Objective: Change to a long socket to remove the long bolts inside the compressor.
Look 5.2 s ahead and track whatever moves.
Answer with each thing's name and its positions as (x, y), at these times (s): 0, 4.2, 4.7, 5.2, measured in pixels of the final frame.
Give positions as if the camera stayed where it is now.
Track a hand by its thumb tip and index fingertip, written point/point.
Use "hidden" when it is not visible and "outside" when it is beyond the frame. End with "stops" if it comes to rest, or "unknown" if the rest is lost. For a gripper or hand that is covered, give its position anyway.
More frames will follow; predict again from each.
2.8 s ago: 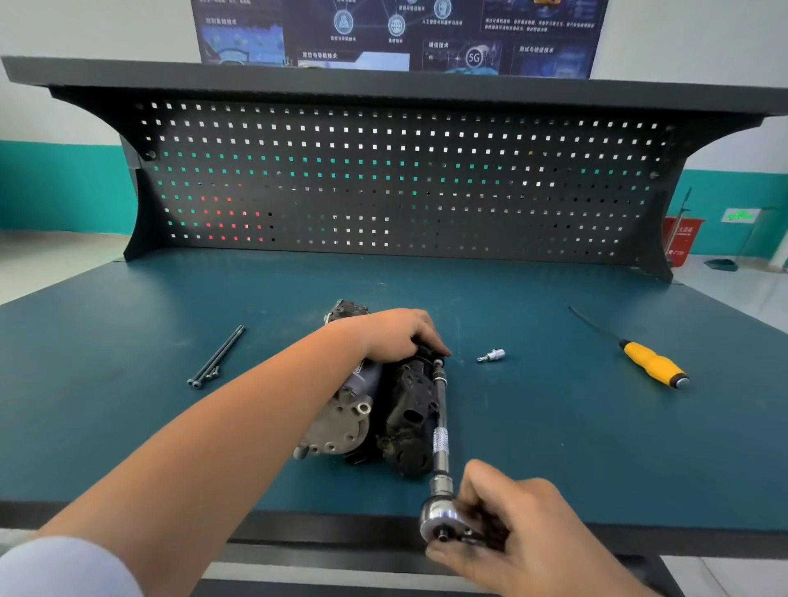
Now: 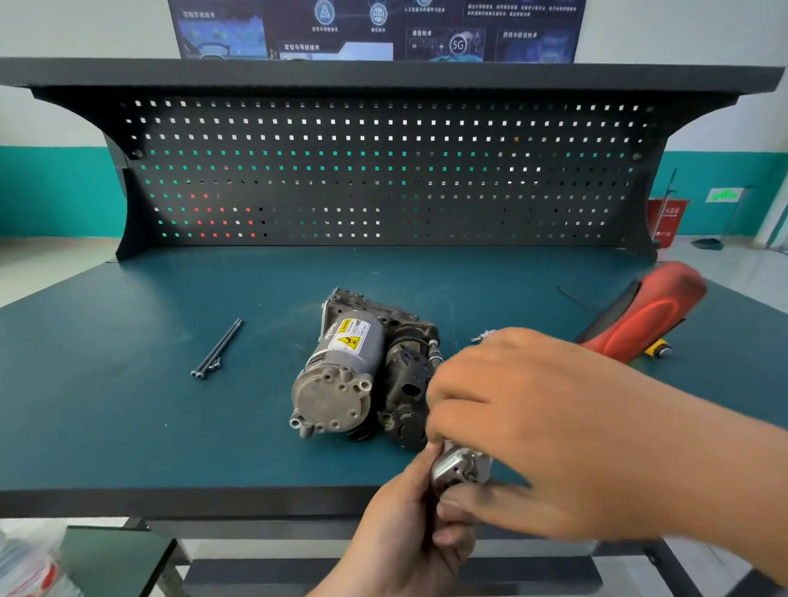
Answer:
red-handled ratchet wrench with extension and socket: (560, 388) hidden (572, 412) (543, 378)

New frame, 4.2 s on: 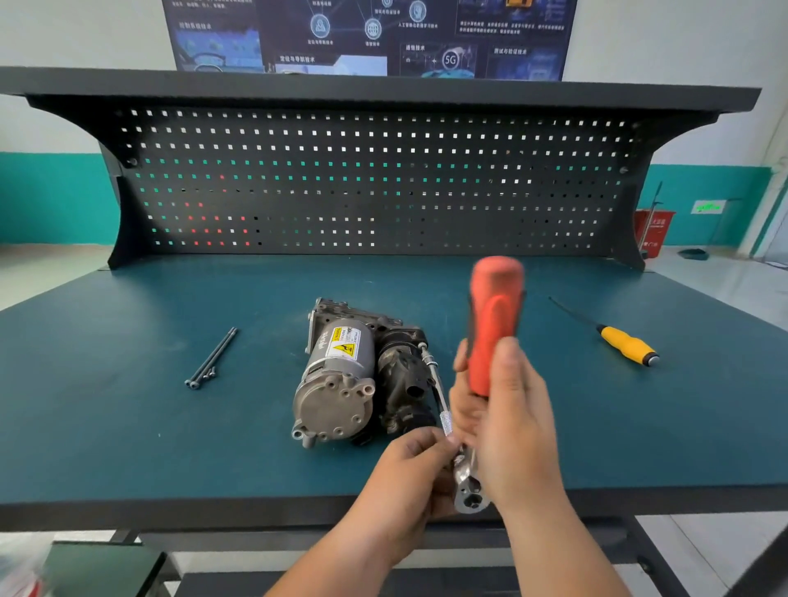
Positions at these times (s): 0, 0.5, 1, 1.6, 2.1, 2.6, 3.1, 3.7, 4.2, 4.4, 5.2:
red-handled ratchet wrench with extension and socket: hidden (564, 419) (536, 386) (411, 369) (453, 376) (565, 371) (537, 378) (383, 351) (536, 356) (538, 438) (418, 342)
grey and black compressor with yellow label: (364, 373) (364, 373) (364, 373) (364, 373) (364, 373) (364, 368) (364, 369) (347, 377) stops

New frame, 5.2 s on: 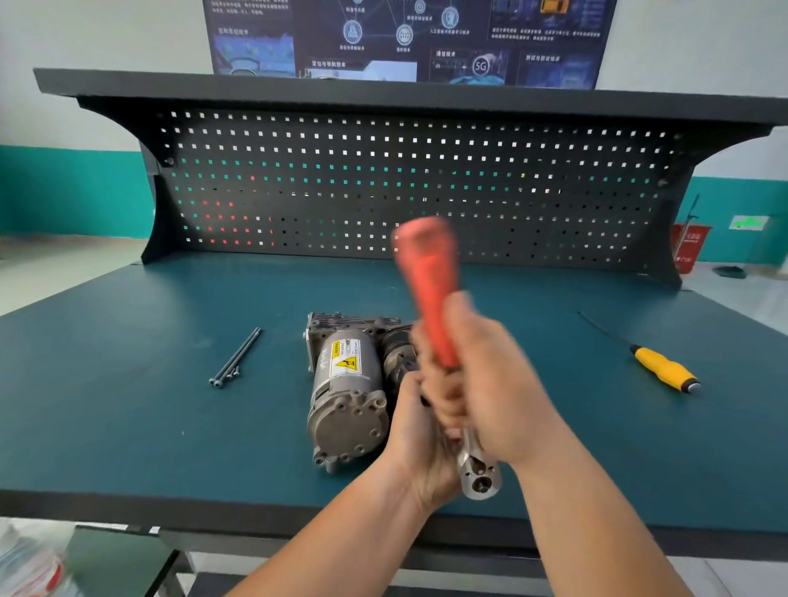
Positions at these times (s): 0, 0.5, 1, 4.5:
red-handled ratchet wrench with extension and socket: (451, 359) (591, 401) (531, 360) (586, 430)
left hand: (441, 359)/(445, 387) (440, 366)/(461, 396) (440, 375)/(446, 396) (475, 384)/(451, 408)
right hand: (454, 277)/(434, 350) (690, 358)/(609, 381) (580, 285)/(513, 348) (671, 380)/(608, 390)

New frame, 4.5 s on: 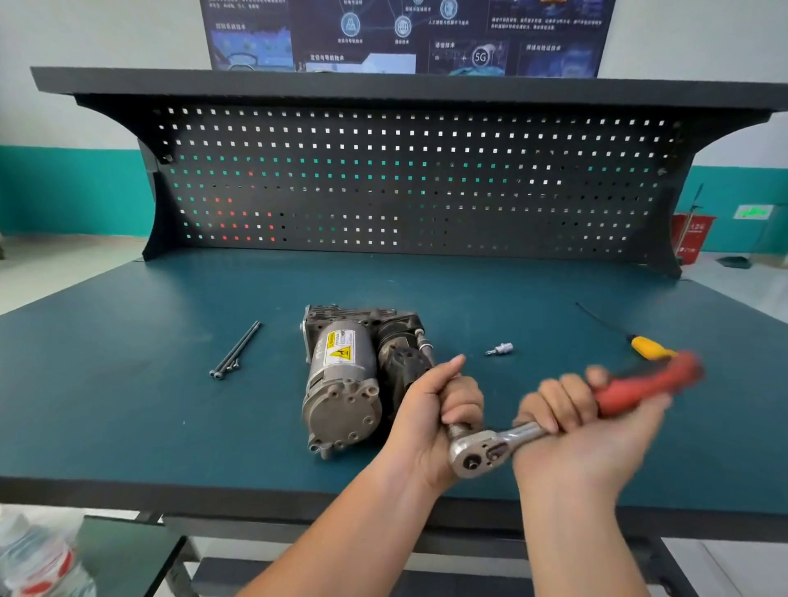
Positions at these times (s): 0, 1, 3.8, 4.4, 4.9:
red-handled ratchet wrench with extension and socket: (574, 412) (576, 362) (422, 356) (379, 363) (585, 412)
left hand: (467, 371)/(443, 394) (468, 373)/(468, 389) unknown
right hand: (656, 363)/(593, 372) (657, 313)/(581, 340) (404, 291)/(396, 342) (325, 324)/(356, 372) (679, 372)/(619, 376)

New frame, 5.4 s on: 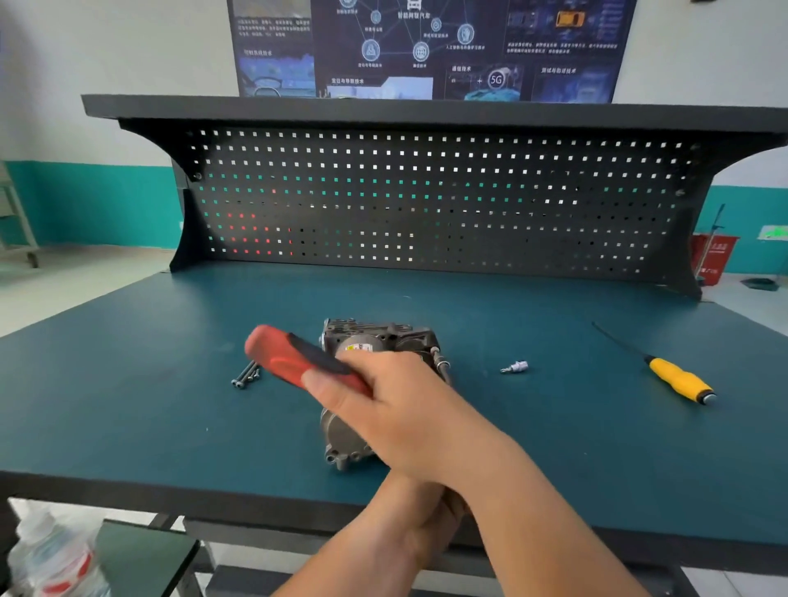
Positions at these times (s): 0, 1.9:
red-handled ratchet wrench with extension and socket: (363, 404) (448, 391)
right hand: (301, 372)/(344, 407) (427, 343)/(411, 380)

